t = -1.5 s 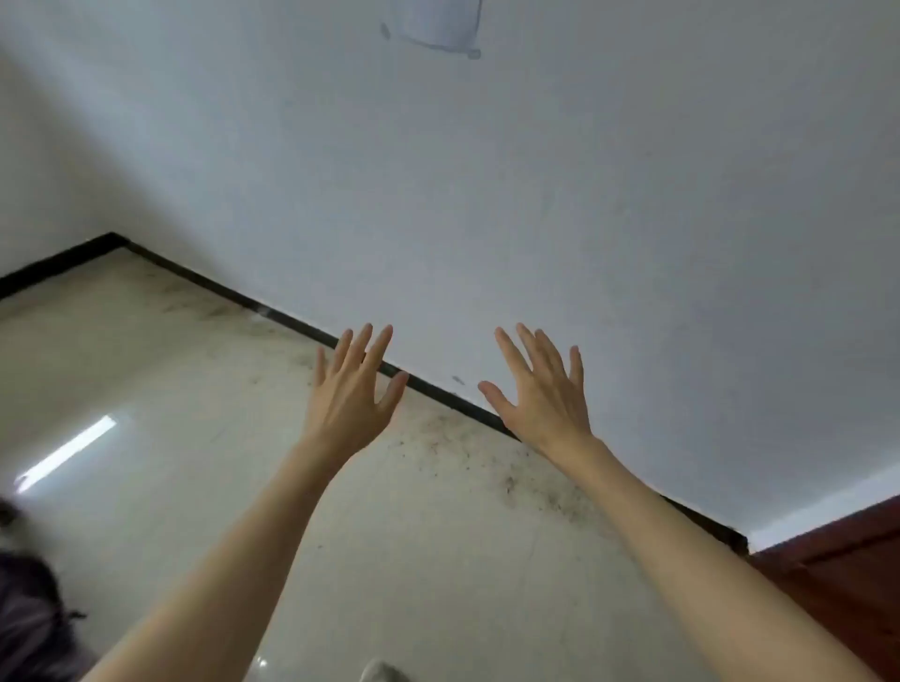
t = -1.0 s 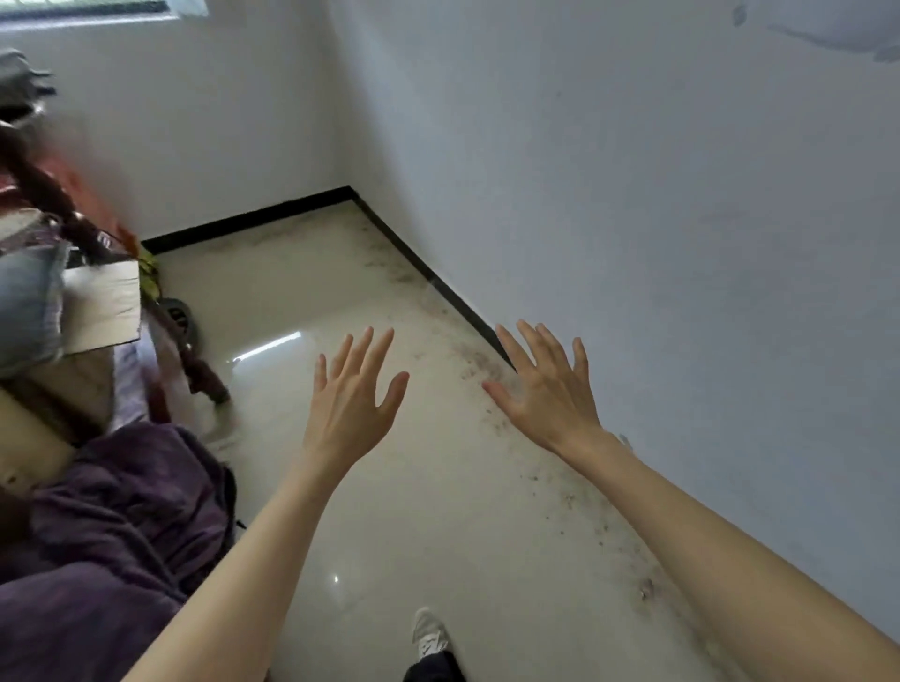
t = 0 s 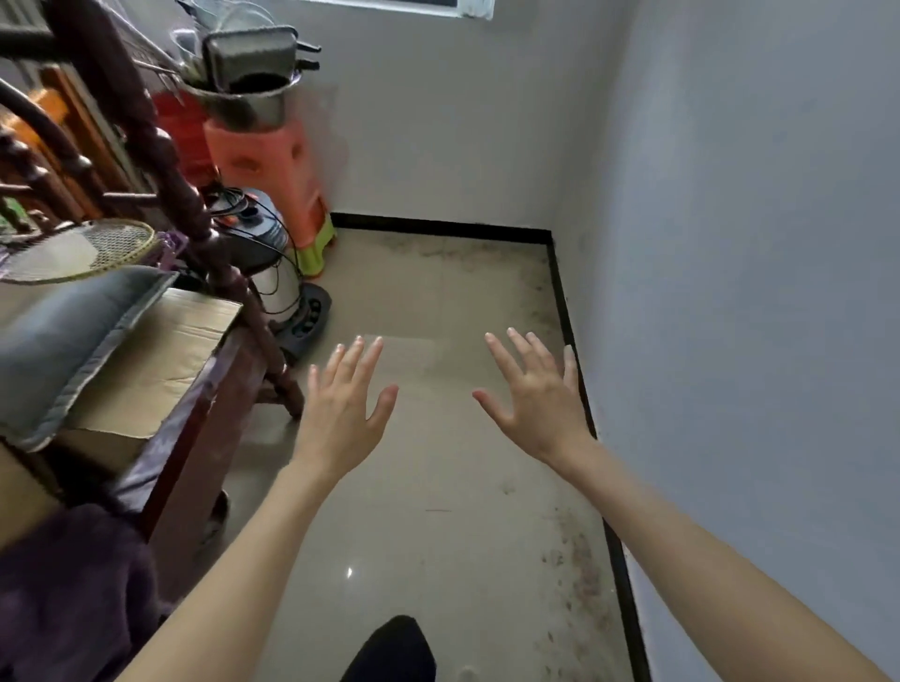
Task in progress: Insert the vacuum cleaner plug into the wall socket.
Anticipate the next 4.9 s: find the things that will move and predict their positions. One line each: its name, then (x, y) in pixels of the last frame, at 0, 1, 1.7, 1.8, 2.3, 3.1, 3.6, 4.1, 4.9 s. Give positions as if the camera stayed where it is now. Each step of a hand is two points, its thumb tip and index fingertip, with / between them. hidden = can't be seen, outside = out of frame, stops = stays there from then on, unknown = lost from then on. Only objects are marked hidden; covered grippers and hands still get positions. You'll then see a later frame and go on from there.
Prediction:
grey canister vacuum cleaner: (264, 267) (264, 267) (264, 267) (264, 267) (264, 267) (261, 266) (295, 267) (327, 264) (347, 283)
left hand: (390, 386)/(376, 338) (294, 175)/(278, 156) (226, 168)/(207, 163) (217, 177)/(199, 174) (224, 209)/(206, 207) (253, 216)/(234, 213) (295, 224)/(275, 220) (326, 231)/(310, 224) (339, 259)/(329, 244)
right hand: (475, 385)/(491, 328) (336, 170)/(335, 147) (264, 154)/(257, 144) (256, 161)/(249, 153) (237, 196)/(234, 192) (263, 203)/(262, 203) (300, 209)/(299, 208) (339, 212)/(337, 212) (364, 242)/(367, 240)

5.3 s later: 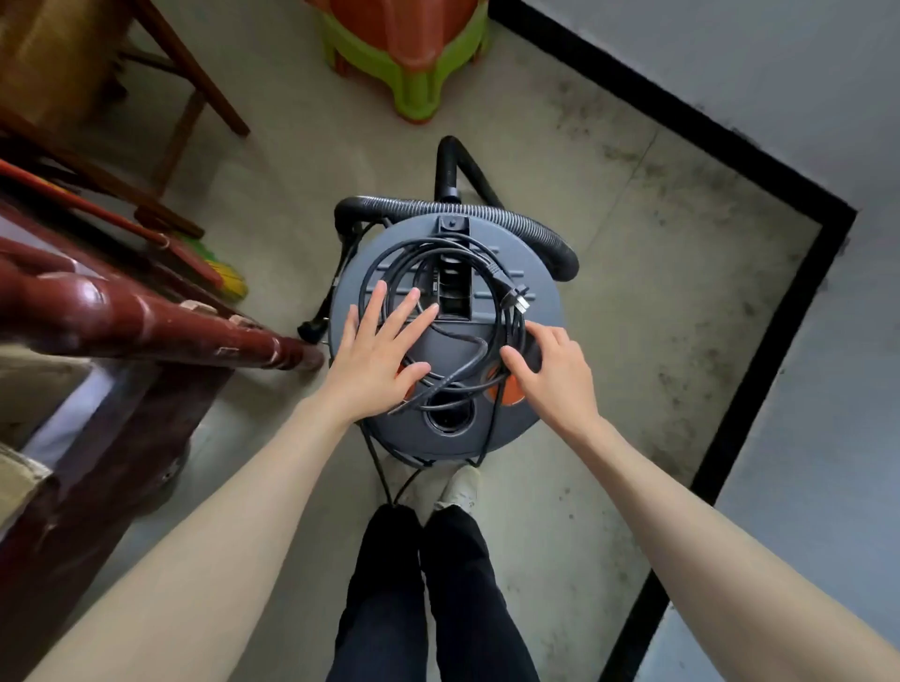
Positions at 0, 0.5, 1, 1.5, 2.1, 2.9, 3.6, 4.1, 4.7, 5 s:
grey canister vacuum cleaner: (446, 335) (447, 411) (430, 461) (419, 479) (416, 467) stops
black power cord with plug: (450, 316) (450, 316) (450, 316) (450, 316) (427, 459) outside outside outside outside (882, 410)
left hand: (425, 360)/(431, 301) (419, 449)/(436, 392) (382, 497)/(397, 439) (312, 472)/(332, 428) (366, 464)/(362, 449) outside outside outside (850, 421)/(847, 439) (805, 428)/(804, 442)
right hand: (505, 347)/(520, 324) (501, 443)/(523, 426) (466, 521)/(495, 504) (523, 495)/(500, 495) (471, 472)/(478, 474) outside outside outside outside outside

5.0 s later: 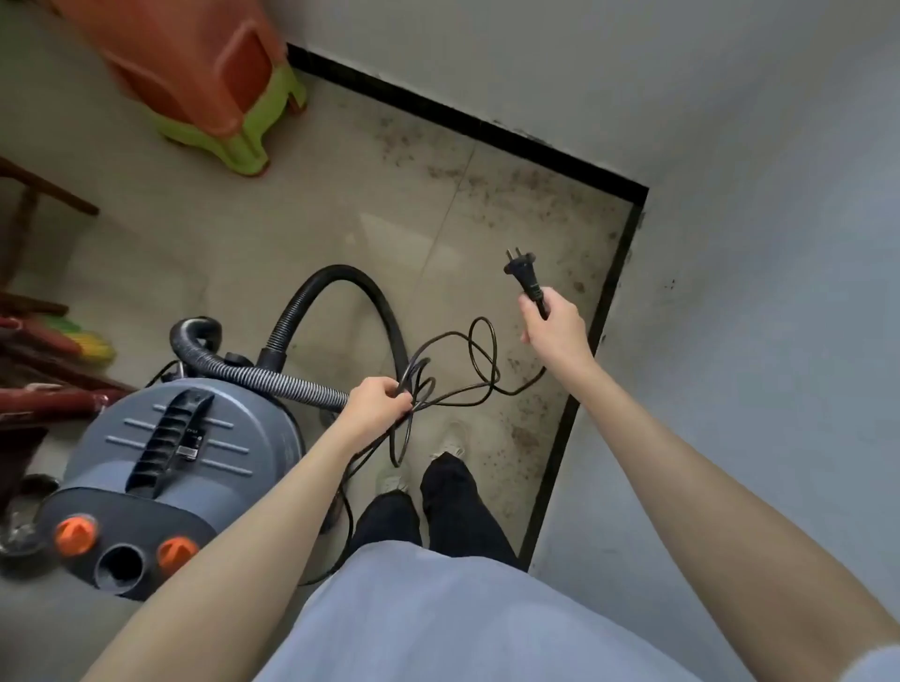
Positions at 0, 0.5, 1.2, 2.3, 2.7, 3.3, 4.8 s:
black power cord with plug: (475, 368) (456, 404) (471, 369) (579, 268) (549, 287) (547, 329) (646, 319)
left hand: (405, 394)/(409, 405) (375, 460)/(377, 468) (389, 406)/(396, 394) (543, 238)/(540, 240) (527, 248)/(524, 250) (549, 281)/(554, 286) (650, 282)/(650, 280)
right hand: (523, 295)/(522, 314) (477, 339)/(473, 355) (492, 284)/(475, 283) (642, 211)/(637, 212) (611, 231)/(608, 232) (590, 286)/(588, 287) (676, 291)/(682, 264)

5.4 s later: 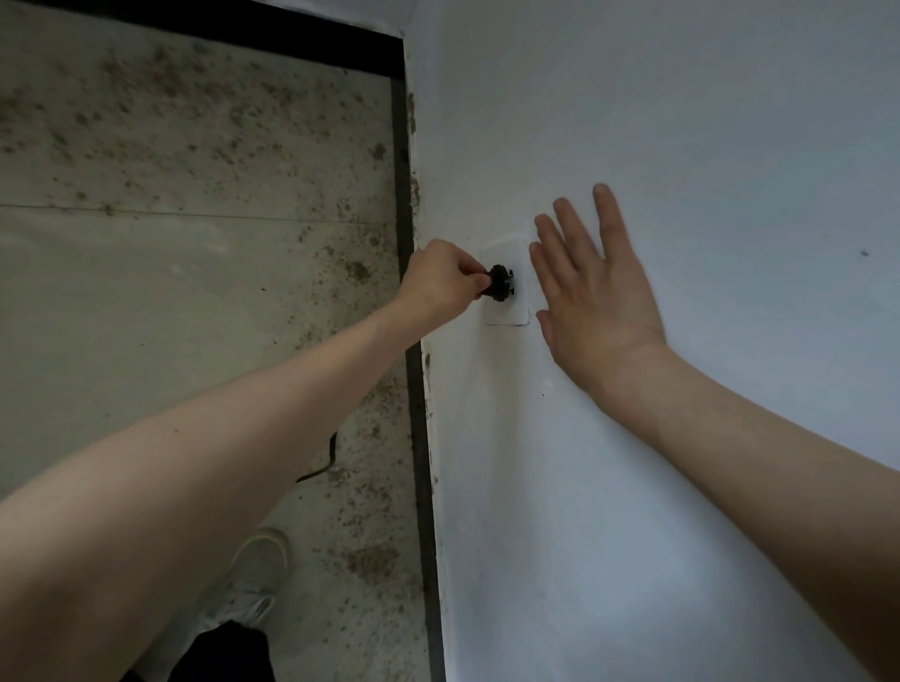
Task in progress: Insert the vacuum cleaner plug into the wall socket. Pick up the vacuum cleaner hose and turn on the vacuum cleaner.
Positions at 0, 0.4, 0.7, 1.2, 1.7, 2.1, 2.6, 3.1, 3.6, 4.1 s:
black power cord with plug: (495, 283) (491, 286) (499, 285) (201, 462) stops
left hand: (483, 272)/(486, 272) (488, 270)/(493, 280) (486, 267)/(492, 263) (366, 323)/(353, 254) unknown
right hand: (533, 316)/(522, 234) (533, 322)/(524, 235) (532, 319)/(523, 232) (447, 335)/(462, 255) unknown

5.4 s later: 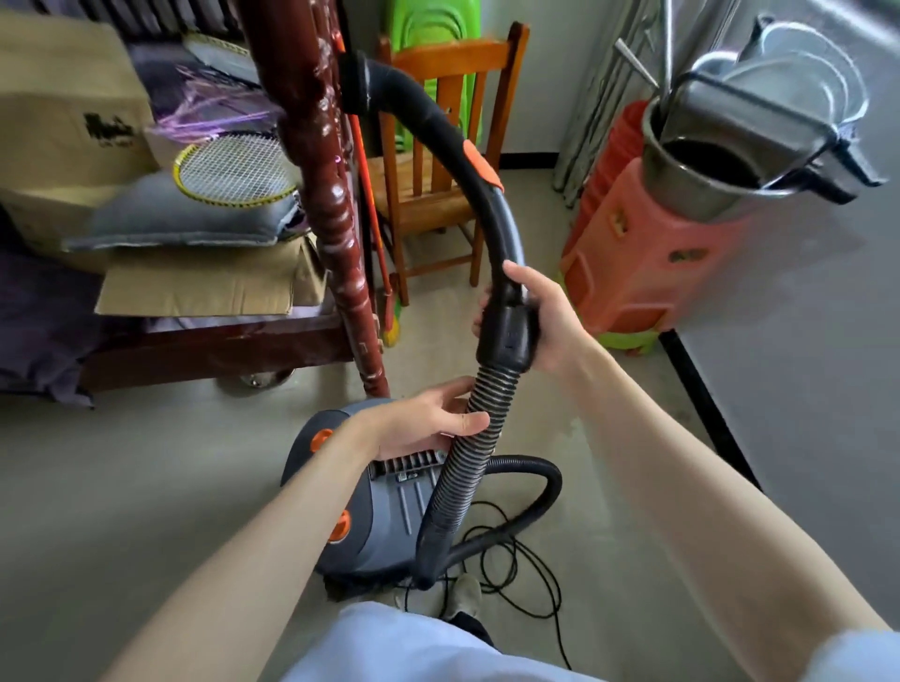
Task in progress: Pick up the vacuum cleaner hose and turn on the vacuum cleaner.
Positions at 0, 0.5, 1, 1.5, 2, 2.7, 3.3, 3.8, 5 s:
black vacuum hose with orange-trimmed handle and nozzle: (506, 337) (508, 351) (524, 383) (515, 438) (460, 495) (453, 504) (465, 508) (610, 519) outside
left hand: (489, 420)/(501, 399) (488, 436)/(483, 410) (503, 431)/(509, 425) (453, 478)/(459, 468) (309, 468)/(309, 447) (313, 449)/(322, 443) (343, 453)/(350, 447) (576, 553)/(582, 539) outside
right hand: (491, 273)/(483, 297) (509, 263)/(504, 297) (541, 279)/(539, 305) (494, 329)/(501, 356) (437, 393)/(439, 415) (421, 398)/(421, 417) (435, 397)/(436, 418) (615, 396)/(615, 417) outside

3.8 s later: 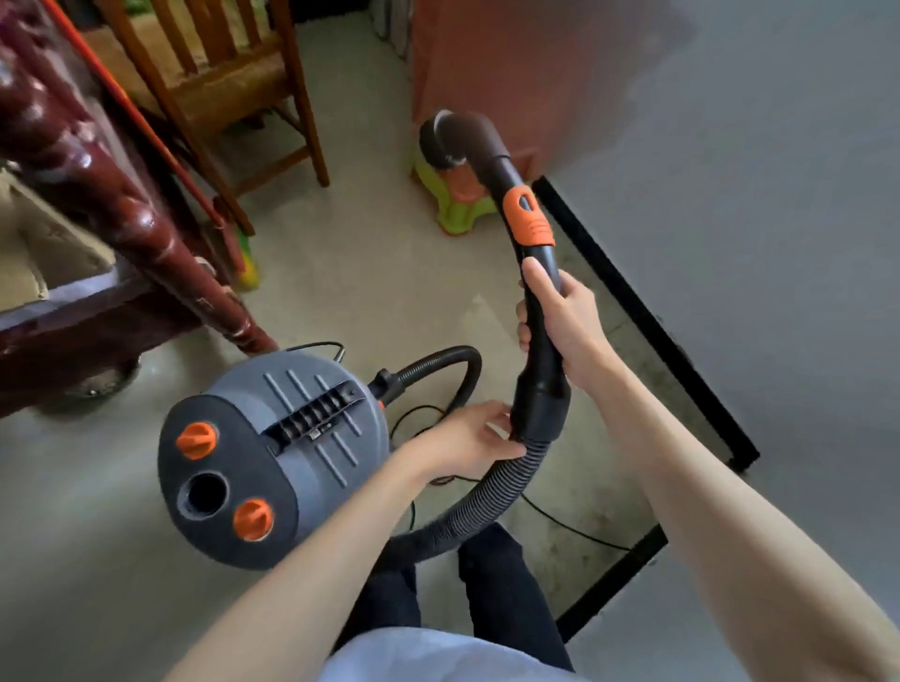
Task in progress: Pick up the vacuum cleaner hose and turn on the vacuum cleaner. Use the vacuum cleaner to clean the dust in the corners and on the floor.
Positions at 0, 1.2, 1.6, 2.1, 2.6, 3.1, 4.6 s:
black vacuum hose with orange-trimmed handle and nozzle: (541, 387) (856, 158) (707, 136) (656, 146) (578, 245) (536, 264) (501, 291)
left hand: (524, 444)/(525, 425) (772, 201)/(767, 171) (649, 150)/(652, 132) (603, 154)/(613, 137) (544, 240)/(551, 227) (508, 266)/(511, 253) (510, 285)/(498, 291)
right hand: (521, 265)/(527, 288) outside (770, 96)/(760, 115) (705, 113)/(697, 127) (609, 233)/(604, 240) (566, 252)/(558, 259) (506, 265)/(505, 273)

